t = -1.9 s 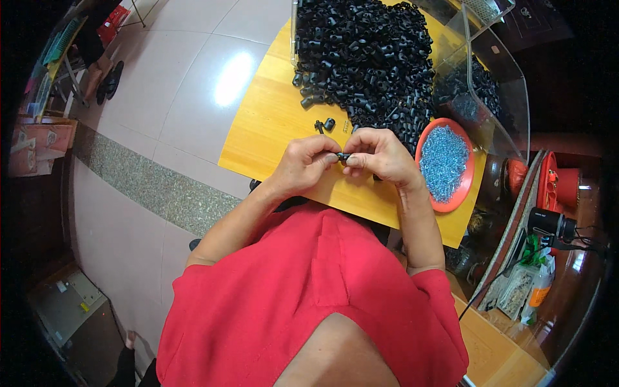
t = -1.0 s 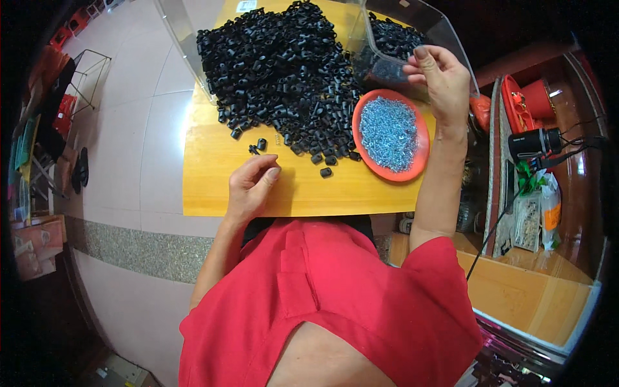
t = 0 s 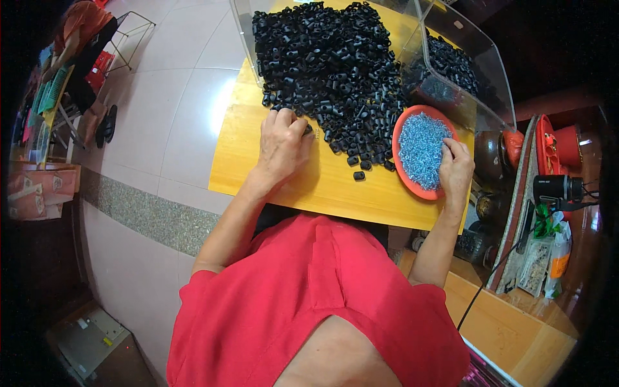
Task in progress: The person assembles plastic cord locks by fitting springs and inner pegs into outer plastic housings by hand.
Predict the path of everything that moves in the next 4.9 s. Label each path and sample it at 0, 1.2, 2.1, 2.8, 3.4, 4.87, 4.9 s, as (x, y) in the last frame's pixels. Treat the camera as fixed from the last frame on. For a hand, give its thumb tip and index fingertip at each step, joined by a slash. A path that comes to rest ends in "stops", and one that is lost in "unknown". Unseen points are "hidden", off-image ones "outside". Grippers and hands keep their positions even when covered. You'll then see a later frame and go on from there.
black cord lock housing: (308, 129) (315, 162) stops
left hand: (303, 135)/(305, 125) (312, 167)/(314, 156) (313, 170)/(316, 160) (313, 167)/(316, 157) stops
right hand: (447, 147)/(447, 140) (328, 163)/(325, 158) (328, 164)/(326, 159) (347, 132)/(346, 125) (343, 132)/(339, 125) (326, 159)/(323, 152) (326, 158)/(323, 152)

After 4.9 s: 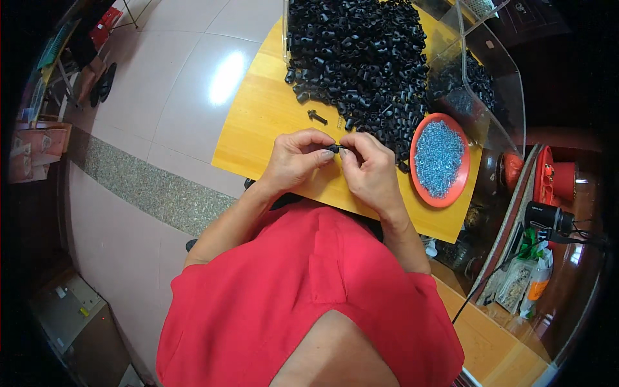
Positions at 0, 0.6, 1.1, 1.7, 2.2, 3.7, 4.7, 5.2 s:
black cord lock housing: (303, 98) (303, 98) (303, 98) (303, 98) (303, 98) (332, 136) (329, 138) (324, 135)
left hand: (329, 154)/(334, 144) (328, 156)/(333, 153) (327, 154)/(331, 150) (329, 154)/(334, 151) (325, 155)/(326, 138) (325, 136)/(332, 131) stops
right hand: (348, 150)/(346, 143) (342, 154)/(344, 152) (339, 155)/(340, 151) (331, 156)/(336, 153) (485, 86)/(482, 81) (344, 136)/(337, 129) (338, 111)/(333, 102) (337, 103)/(336, 99)

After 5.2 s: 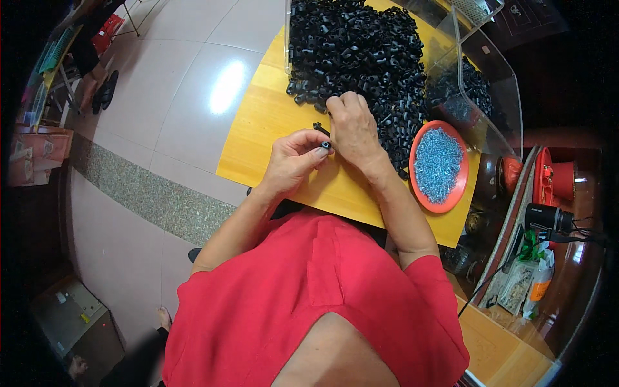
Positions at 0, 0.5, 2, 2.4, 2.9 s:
black cord lock housing: (326, 145) (335, 154) (336, 159) stops
black cord lock inner peg: hidden (351, 151) (342, 157) stops
left hand: (325, 150)/(329, 140) (332, 159)/(335, 149) (329, 161)/(336, 155) stops
right hand: (338, 114)/(336, 110) (355, 153)/(351, 144) (347, 158)/(345, 152) stops

